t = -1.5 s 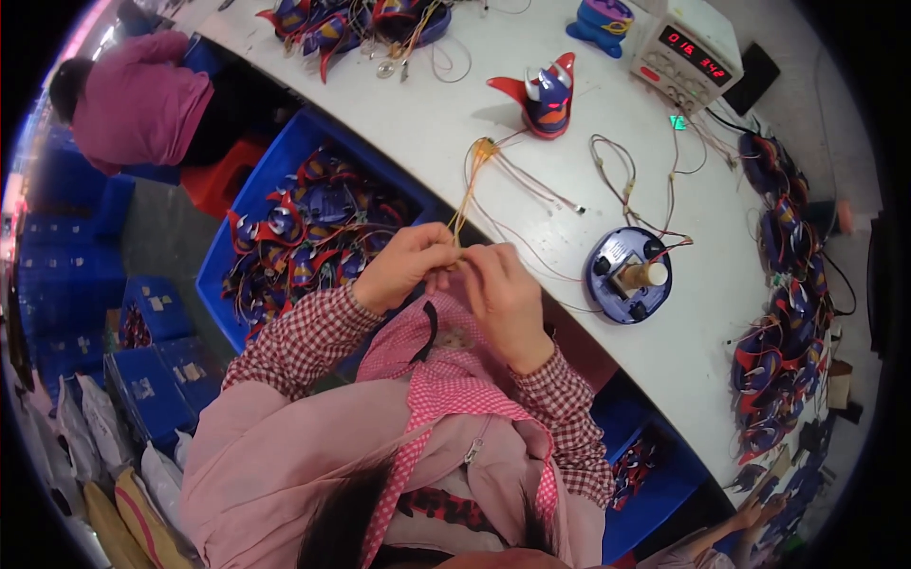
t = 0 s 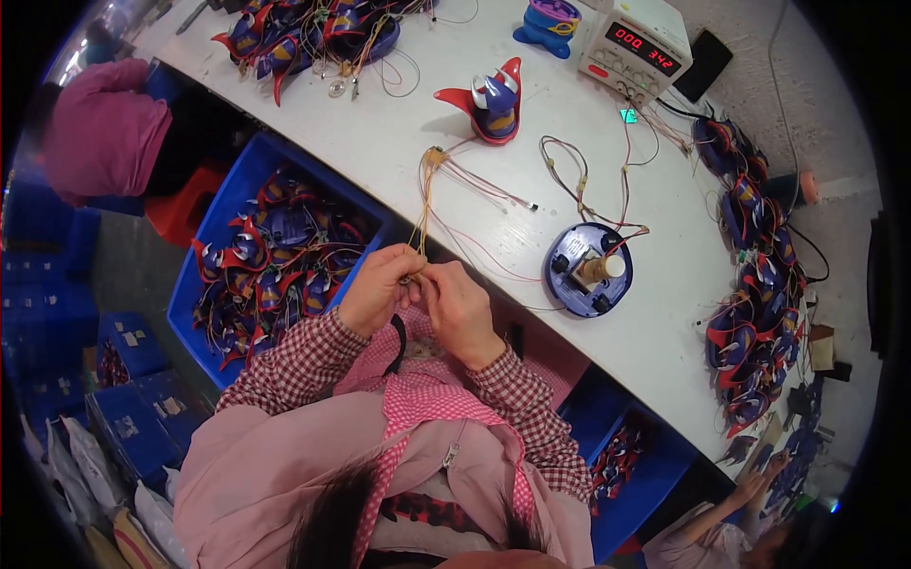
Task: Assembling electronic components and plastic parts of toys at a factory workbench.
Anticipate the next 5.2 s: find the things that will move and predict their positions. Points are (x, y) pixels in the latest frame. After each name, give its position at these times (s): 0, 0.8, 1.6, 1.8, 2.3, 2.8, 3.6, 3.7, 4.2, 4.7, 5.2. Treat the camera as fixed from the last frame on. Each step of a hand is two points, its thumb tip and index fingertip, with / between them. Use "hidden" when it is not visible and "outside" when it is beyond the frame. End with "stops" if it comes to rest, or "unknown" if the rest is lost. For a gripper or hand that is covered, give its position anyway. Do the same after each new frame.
purple horned toy head with red collar: (492, 105) (492, 105) (492, 105) (492, 105) (492, 105) (517, 104) (602, 263) (599, 258) (320, 119) (276, 231) (303, 271)
round purple toy base: (588, 269) (588, 269) (588, 270) (593, 264) (593, 264) (593, 264) (591, 294) (590, 291) (372, 144) (297, 255) hidden
wire harness with small circuit boards: (430, 196) (429, 202) (429, 202) (427, 232) (432, 197) (453, 191) hidden hidden hidden hidden hidden
wired test probe with tan handle: (599, 267) (600, 264) (671, 283) stops
left hand: (417, 256)/(421, 268) (551, 308)/(556, 212) (568, 300)/(572, 229) (480, 204)/(465, 190) (482, 140)/(468, 94) (529, 138)/(525, 125) (582, 286)/(593, 254) (585, 290)/(598, 257) (344, 139)/(381, 114) (283, 241)/(285, 222) (285, 300)/(283, 281)

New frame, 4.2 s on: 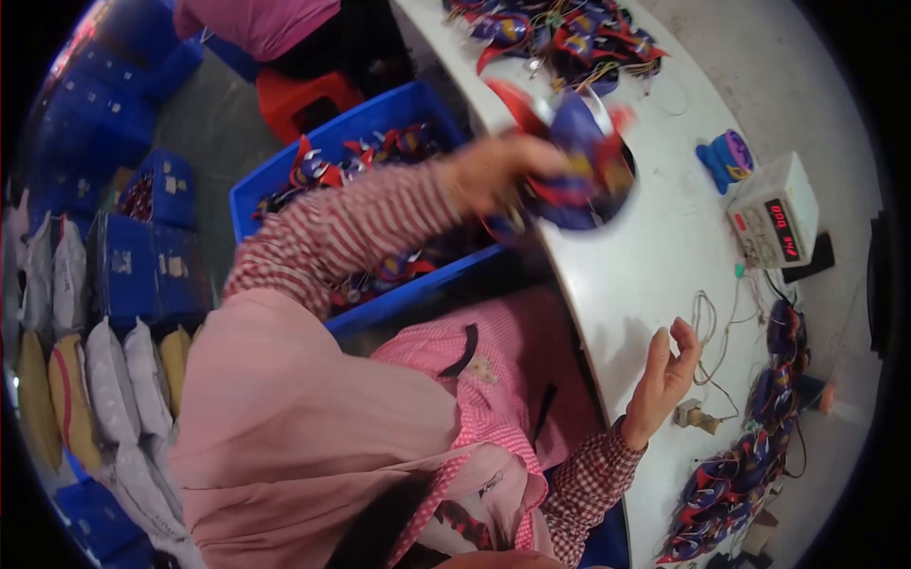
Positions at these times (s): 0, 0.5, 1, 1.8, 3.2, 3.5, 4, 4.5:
purple horned toy head with red collar: (572, 142) (404, 184) (398, 231) hidden hidden hidden hidden hidden
round purple toy base: (584, 188) (407, 216) hidden hidden hidden hidden hidden hidden
purple horned toy head with red collar: hidden hidden hidden (783, 326) hidden hidden (668, 189) outside
round purple toy base: hidden hidden hidden hidden (833, 466) (796, 479) (676, 406) (671, 556)
left hand: (565, 167)/(594, 162) (404, 197)/(410, 178) (368, 248)/(372, 229) (787, 339)/(794, 305) unknown
right hand: (664, 336)/(678, 323) (634, 332)/(643, 325) (631, 353)/(651, 348) (757, 379)/(764, 374) (814, 481)/(813, 483) (775, 508)/(780, 507) (649, 432)/(665, 438) outside

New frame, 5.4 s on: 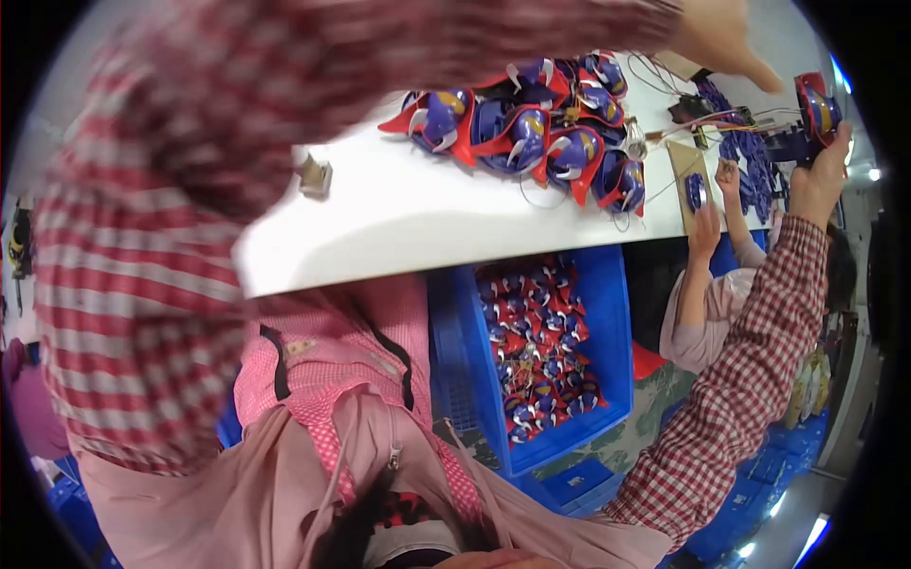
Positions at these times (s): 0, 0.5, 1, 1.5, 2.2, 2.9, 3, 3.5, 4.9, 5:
wired test probe with tan handle: (313, 176) (313, 176) (313, 176) (313, 176) (313, 176) (313, 176) (313, 176) (313, 176) (314, 155) (282, 173)
purple horned toy head with red collar: (817, 110) (689, 128) hidden hidden hidden hidden hidden hidden hidden hidden
round purple toy base: (791, 145) (730, 125) (691, 117) hidden hidden hidden hidden hidden hidden hidden
purple horned toy head with red collar: hidden outside outside outside outside outside hidden hidden (150, 202) (152, 208)
round purple toy base: hidden hidden hidden hidden (432, 15) outside outside (267, 60) (245, 223) (245, 223)
wire harness with small circuit boards: hidden hidden hidden hidden hidden (186, 42) (172, 28) (72, 307) (172, 272) (176, 271)
left hand: (771, 117)/(726, 57) (207, 148)/(212, 125) (366, 8)/(357, 9) outside (364, 10)/outside unknown
right hand: (838, 132)/(822, 122) (684, 115)/(689, 136) (677, 128)/(694, 140) (401, 22)/(404, 15) (437, 3)/outside outside outside outside/(344, 11) (331, 123)/(337, 131) (296, 145)/(304, 147)

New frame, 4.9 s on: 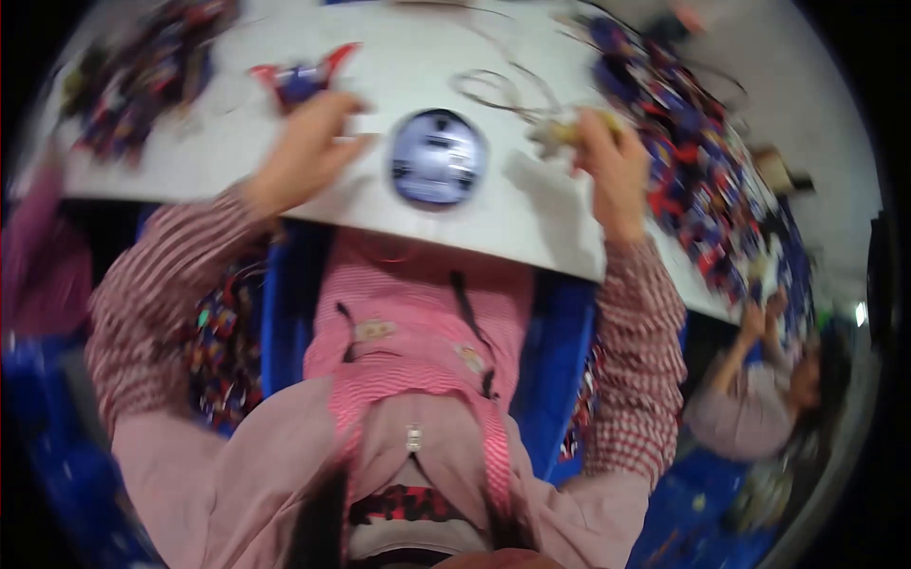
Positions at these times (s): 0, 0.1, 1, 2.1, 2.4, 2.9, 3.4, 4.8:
wired test probe with tan handle: (569, 135) (546, 136) (437, 153) stops
wire harness with small circuit boards: (285, 177) (285, 178) (285, 178) (285, 178) (288, 192) (293, 203) (297, 207) (314, 199)
left hand: (366, 140)/(362, 111) (400, 131)/(393, 103) (410, 134)/(408, 122) (221, 220)/(222, 206) (269, 175)/(262, 153) (259, 213)/(255, 204) (273, 267)/(273, 262) (317, 174)/(317, 159)
right hand: (588, 116)/(578, 122) (556, 116)/(550, 120) (438, 169)/(444, 152) (372, 346)/(364, 318) (275, 265)/(282, 229) (301, 251)/(285, 255) (315, 241)/(298, 252) (315, 239)/(298, 241)

